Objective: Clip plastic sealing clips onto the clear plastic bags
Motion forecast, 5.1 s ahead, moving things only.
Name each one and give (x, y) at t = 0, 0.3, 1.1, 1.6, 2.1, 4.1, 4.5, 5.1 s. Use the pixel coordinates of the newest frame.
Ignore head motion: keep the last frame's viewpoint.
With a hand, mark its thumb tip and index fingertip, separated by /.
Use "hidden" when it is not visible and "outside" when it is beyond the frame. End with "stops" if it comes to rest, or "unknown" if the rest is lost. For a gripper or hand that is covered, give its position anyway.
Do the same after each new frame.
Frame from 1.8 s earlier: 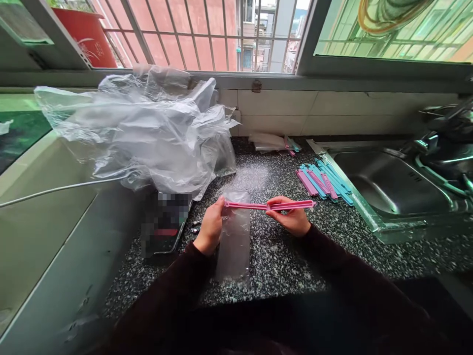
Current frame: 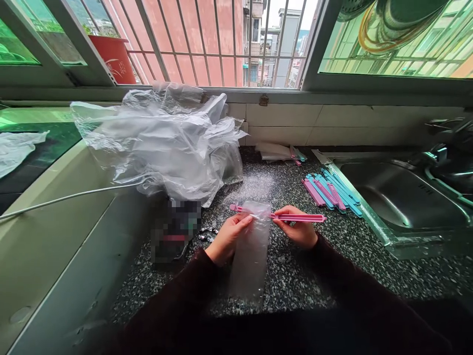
pink sealing clip: (276, 216) (274, 217) (269, 217) (268, 219) (265, 220) (250, 214) (251, 216) (257, 219)
clear plastic bag: (250, 250) (250, 253) (245, 254) (246, 255) (244, 259) (242, 262) (243, 263) (246, 261)
left hand: (255, 217)/(257, 220) (253, 215)/(257, 216) (245, 211)/(245, 216) (247, 212)/(243, 219) (248, 211)/(244, 222) (229, 196)/(243, 214) (235, 202)/(240, 219) (248, 212)/(248, 218)
right hand: (273, 218)/(274, 216) (273, 220)/(273, 218) (275, 221)/(273, 220) (275, 223)/(274, 221) (272, 224)/(267, 220) (270, 226)/(262, 219) (269, 225)/(262, 219) (266, 227)/(267, 225)

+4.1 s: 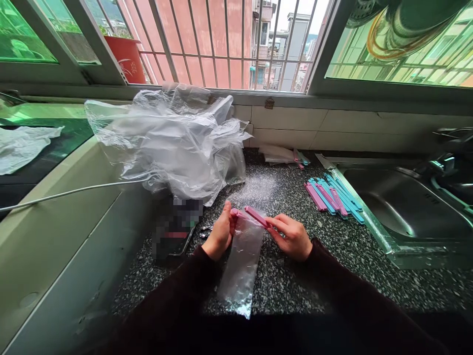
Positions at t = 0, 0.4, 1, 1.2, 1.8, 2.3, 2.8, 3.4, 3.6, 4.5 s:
pink sealing clip: (251, 216) (252, 218) (257, 221) (259, 221) (258, 223) (261, 215) (270, 208) (249, 209) (255, 218) (299, 148)
clear plastic bag: (242, 263) (242, 264) (246, 263) (247, 262) (245, 263) (256, 252) (266, 244) (253, 245) (250, 252) (277, 151)
left hand: (231, 197)/(245, 215) (237, 203)/(241, 220) (250, 213)/(249, 219) (252, 215)/(249, 219) (253, 216)/(246, 223) (256, 219)/(254, 223) (264, 234)/(265, 233) (244, 210)/(249, 211) (249, 214)/(251, 216) (264, 158)/(257, 152)
right hand: (270, 228)/(263, 221) (269, 228)/(263, 221) (267, 229)/(268, 227) (267, 229)/(269, 231) (268, 229)/(269, 233) (274, 220)/(275, 224) (283, 212)/(285, 219) (265, 230)/(266, 224) (270, 225)/(269, 219) (297, 154)/(298, 157)

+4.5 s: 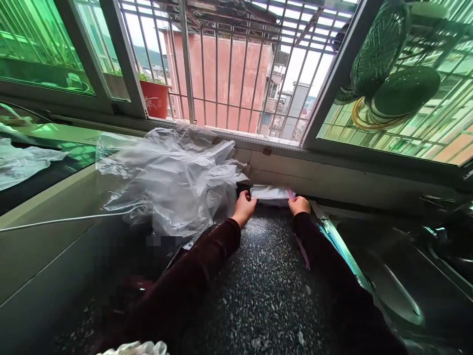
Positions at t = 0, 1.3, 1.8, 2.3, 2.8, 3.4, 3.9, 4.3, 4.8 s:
clear plastic bag: hidden (160, 187) (208, 240) (249, 272) (251, 319) (255, 335) outside (249, 353) (231, 314)
right hand: (290, 200)/(292, 203) (193, 181)/(194, 172) (266, 275)/(260, 267) (301, 317)/(294, 309) (316, 332)/(314, 332) (326, 319)/(331, 325) outside (315, 309)/(323, 312) (282, 274)/(287, 276)

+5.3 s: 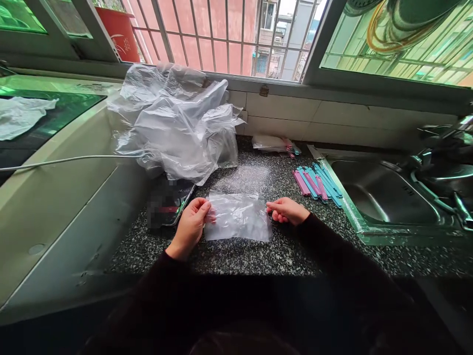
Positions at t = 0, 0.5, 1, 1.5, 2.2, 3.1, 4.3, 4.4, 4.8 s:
clear plastic bag: (237, 217) (240, 209) (242, 204) (244, 195) (248, 188) (255, 194) (250, 203) stops
left hand: (214, 201)/(209, 206) (222, 234)/(207, 207) (224, 219)/(221, 198) (217, 184)/(211, 169) (222, 188)/(215, 172) (224, 192)/(226, 190) (220, 186)/(225, 187) (230, 197)/(232, 195) (232, 199)/(229, 201)
right hand: (264, 206)/(269, 213) (266, 196)/(268, 199) (274, 221)/(274, 215) (278, 194)/(279, 197) (279, 192)/(282, 184) (289, 192)/(286, 190) (276, 196)/(280, 201) (276, 196)/(280, 201) (274, 199)/(276, 201)

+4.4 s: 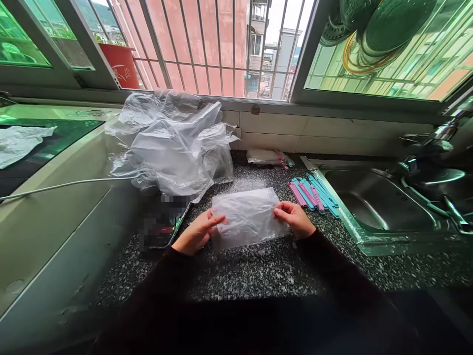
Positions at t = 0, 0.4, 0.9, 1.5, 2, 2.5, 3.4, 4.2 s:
clear plastic bag: (248, 217) (244, 217) (244, 216) (247, 221) (242, 224) (245, 257) (247, 239) (250, 233)
left hand: (226, 214)/(228, 211) (228, 216)/(225, 218) (224, 214)/(224, 210) (219, 222)/(221, 228) (221, 218)/(221, 229) (253, 228)/(252, 230) (248, 221)/(247, 225) (254, 232)/(248, 242)
right hand: (272, 210)/(276, 215) (271, 213)/(273, 215) (272, 213)/(275, 212) (276, 211)/(281, 213) (268, 218)/(269, 215) (260, 221)/(262, 220) (257, 210)/(259, 213) (264, 202)/(267, 206)

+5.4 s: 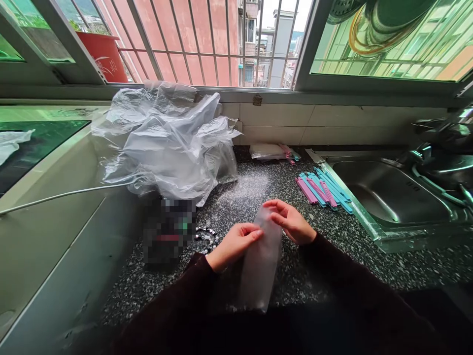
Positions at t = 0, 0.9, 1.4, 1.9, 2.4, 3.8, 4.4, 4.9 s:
clear plastic bag: (262, 258) (256, 258) (256, 257) (262, 262) (265, 257) (250, 254) stops
left hand: (264, 231)/(263, 241) (255, 218)/(252, 226) (256, 220)/(257, 219) (262, 228)/(263, 238) (266, 234)/(269, 243) (253, 221)/(254, 219) stops
right hand: (271, 215)/(265, 209) (263, 217)/(267, 220) (265, 218)/(262, 220) (261, 222)/(259, 214) (267, 212)/(271, 216) (314, 195)/(314, 196) (322, 194)/(321, 194) (318, 195)/(322, 193)

